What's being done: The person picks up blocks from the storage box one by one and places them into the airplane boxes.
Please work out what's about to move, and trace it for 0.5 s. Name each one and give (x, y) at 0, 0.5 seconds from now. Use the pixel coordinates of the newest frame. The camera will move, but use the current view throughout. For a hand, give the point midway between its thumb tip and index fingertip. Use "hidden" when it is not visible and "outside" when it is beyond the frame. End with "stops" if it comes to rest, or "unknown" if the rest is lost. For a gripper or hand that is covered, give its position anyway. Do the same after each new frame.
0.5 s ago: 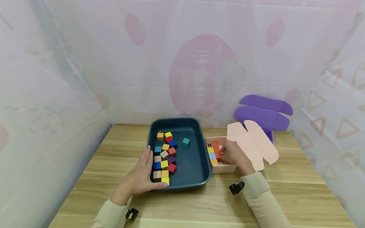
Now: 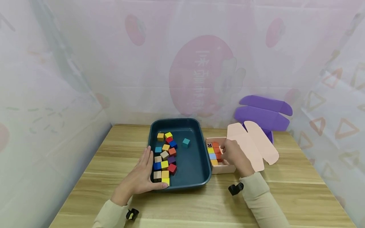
right hand: (215, 153) (199, 142)

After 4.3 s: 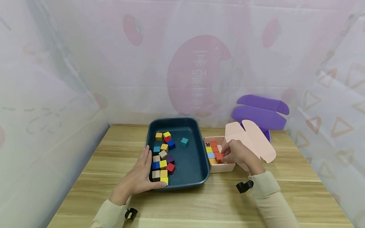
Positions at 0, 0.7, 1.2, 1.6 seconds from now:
right hand: (217, 158) (218, 161) (219, 161) (209, 152)

